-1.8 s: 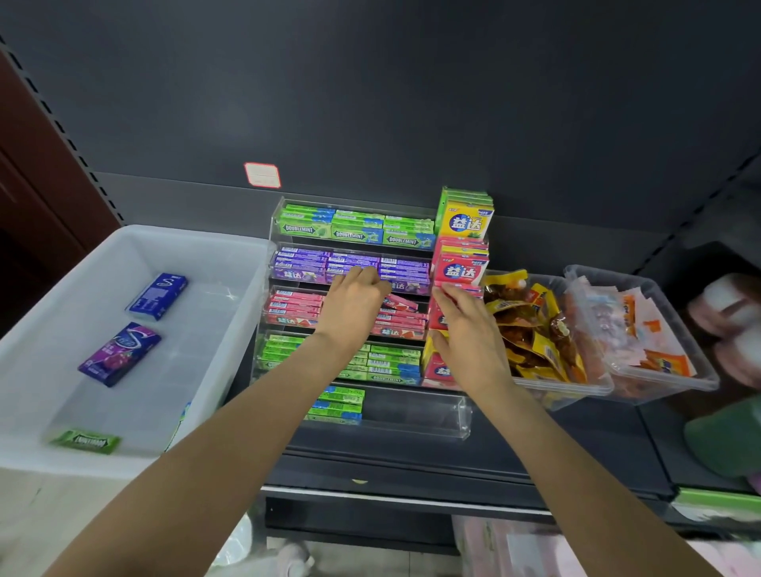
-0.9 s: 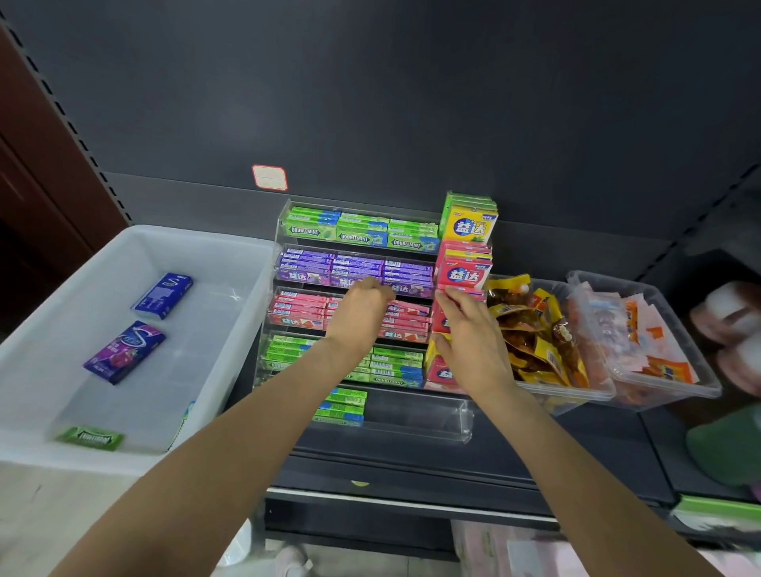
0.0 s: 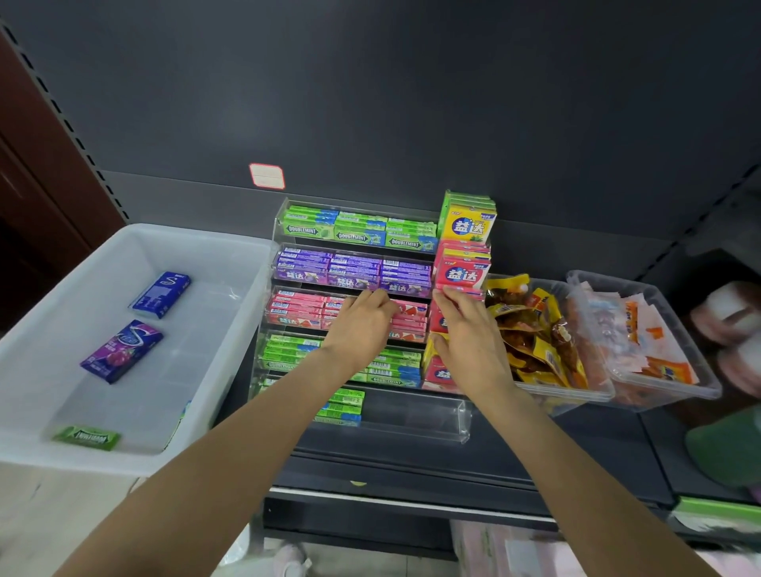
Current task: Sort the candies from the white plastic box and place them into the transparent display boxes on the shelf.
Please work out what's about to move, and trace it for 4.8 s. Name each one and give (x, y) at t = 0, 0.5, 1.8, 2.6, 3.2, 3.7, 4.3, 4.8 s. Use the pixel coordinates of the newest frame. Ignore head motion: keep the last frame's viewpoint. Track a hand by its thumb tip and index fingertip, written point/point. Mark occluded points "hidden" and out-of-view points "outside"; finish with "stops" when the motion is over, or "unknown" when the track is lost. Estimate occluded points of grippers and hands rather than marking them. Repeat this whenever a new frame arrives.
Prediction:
left hand: (381, 315)/(399, 299) (385, 322)/(412, 299) (388, 326)/(405, 294) (377, 324)/(387, 298) (375, 325)/(388, 300) (387, 323)/(392, 302) (392, 325)/(408, 300) (390, 323)/(417, 302)

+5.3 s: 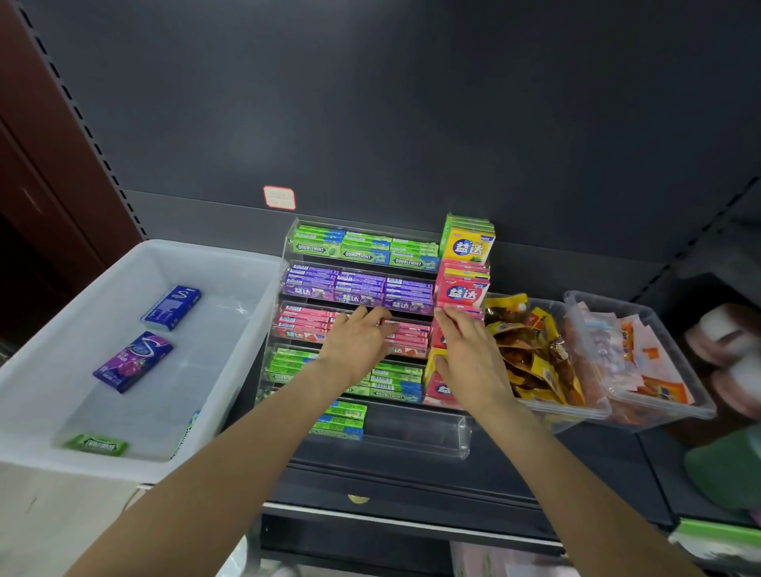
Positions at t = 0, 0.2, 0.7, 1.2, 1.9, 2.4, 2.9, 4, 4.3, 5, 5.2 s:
green Doublemint gum pack: (96, 445) (96, 445) (96, 445) (96, 445) (96, 445) (146, 390) (215, 356) (378, 409) (393, 431) (374, 437) (381, 439)
green Doublemint gum pack: hidden hidden hidden (210, 407) (210, 407) (210, 407) (210, 407) (302, 374) (327, 395) (328, 403) (340, 413)
left hand: (392, 340)/(399, 314) (387, 337)/(397, 313) (388, 336)/(386, 311) (163, 342)/(167, 326) (28, 369)/(37, 325) (32, 361)/(35, 317) (188, 409)/(209, 370) (308, 369)/(307, 344) (324, 387)/(319, 368) (317, 389)/(314, 366) (334, 399)/(329, 385)
right hand: (429, 350)/(436, 298) (429, 351)/(436, 298) (432, 351)/(435, 301) (226, 362)/(223, 339) (86, 442)/(116, 366) (142, 394)/(149, 362) (204, 368)/(212, 351) (382, 405)/(389, 398) (401, 426)/(408, 416) (392, 430)/(387, 438) (386, 423)/(380, 413)

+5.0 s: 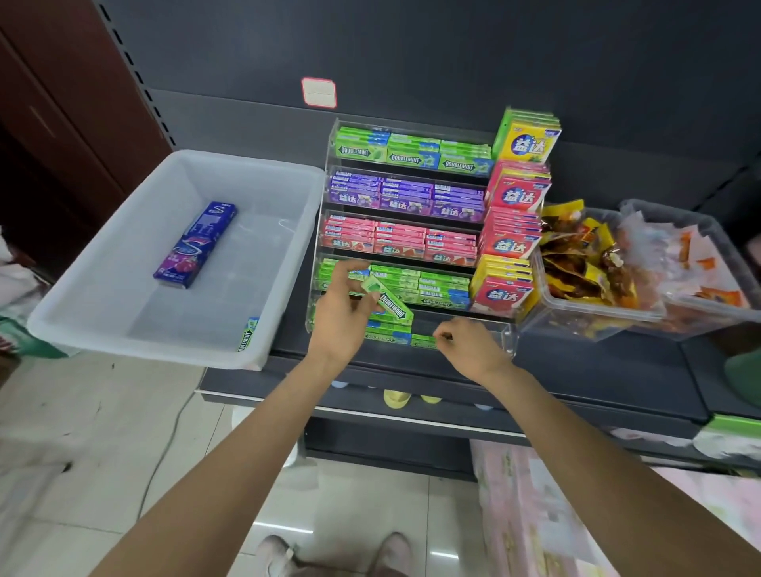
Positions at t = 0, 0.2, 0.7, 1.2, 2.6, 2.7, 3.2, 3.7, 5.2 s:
green Doublemint gum pack: (388, 301) (400, 310) (465, 320) (434, 335) stops
green and blue gum pack: (249, 333) (249, 333) (249, 333) (249, 333) (249, 333) (249, 333) (252, 307) (253, 242) (446, 323)
green and blue gum pack: hidden hidden hidden hidden (257, 319) (257, 316) (261, 312) (264, 252) (410, 303)
left hand: (373, 290)/(370, 268) (391, 299)/(385, 286) (404, 339)/(419, 315) (392, 350)/(415, 324) (261, 323)/(278, 289) (264, 337)/(282, 295) (264, 335)/(280, 282) (280, 288)/(291, 212) (407, 293)/(402, 286)
right hand: (441, 334)/(434, 343) (436, 326)/(428, 319) (460, 321)/(470, 311) (449, 334)/(436, 329) (251, 301)/(290, 247) (252, 301)/(289, 246) (253, 300)/(288, 246) (276, 247)/(281, 227) (455, 326)/(454, 317)

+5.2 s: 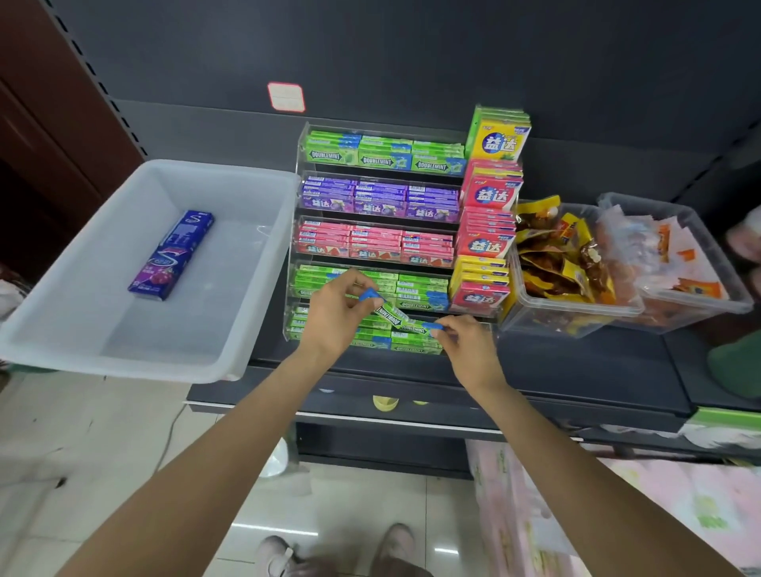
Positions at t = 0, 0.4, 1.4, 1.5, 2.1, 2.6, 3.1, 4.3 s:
green and blue gum pack: (384, 308) (378, 314) (451, 329) (448, 323) (425, 326) (414, 324) hidden hidden
blue gum box: (188, 230) (188, 230) (188, 230) (188, 230) (188, 230) (188, 230) (188, 230) (225, 235)
purple gum box: (160, 271) (160, 271) (160, 271) (160, 271) (160, 271) (160, 271) (160, 271) (179, 246)
left hand: (381, 298)/(376, 291) (373, 303)/(367, 297) (403, 352)/(408, 315) (399, 356)/(407, 318) (392, 357)/(407, 320) (384, 342)/(398, 316) (211, 250)/(213, 235) (175, 258)/(170, 228)
right hand: (434, 329)/(434, 319) (446, 331)/(427, 317) (450, 333)/(447, 309) (450, 327)/(451, 314) (451, 338)/(446, 316) (416, 343)/(423, 319) (289, 261)/(280, 244) (208, 253)/(233, 227)

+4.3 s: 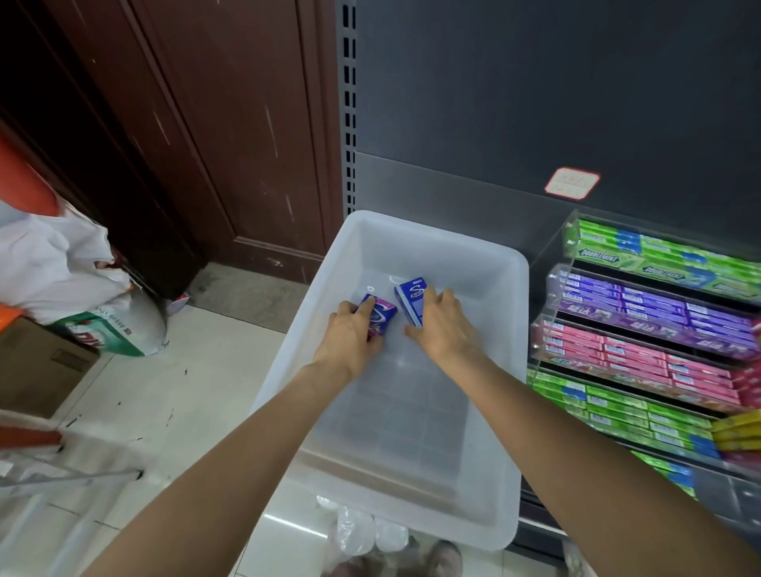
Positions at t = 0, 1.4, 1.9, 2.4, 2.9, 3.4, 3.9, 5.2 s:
blue gum box: (413, 300) outside outside outside stops
purple gum box: (377, 314) outside outside outside outside outside outside outside
left hand: (378, 331)/(368, 291) outside/(756, 448) outside/(743, 451) outside outside outside outside outside
right hand: (405, 324)/(429, 295) outside outside outside outside outside outside outside

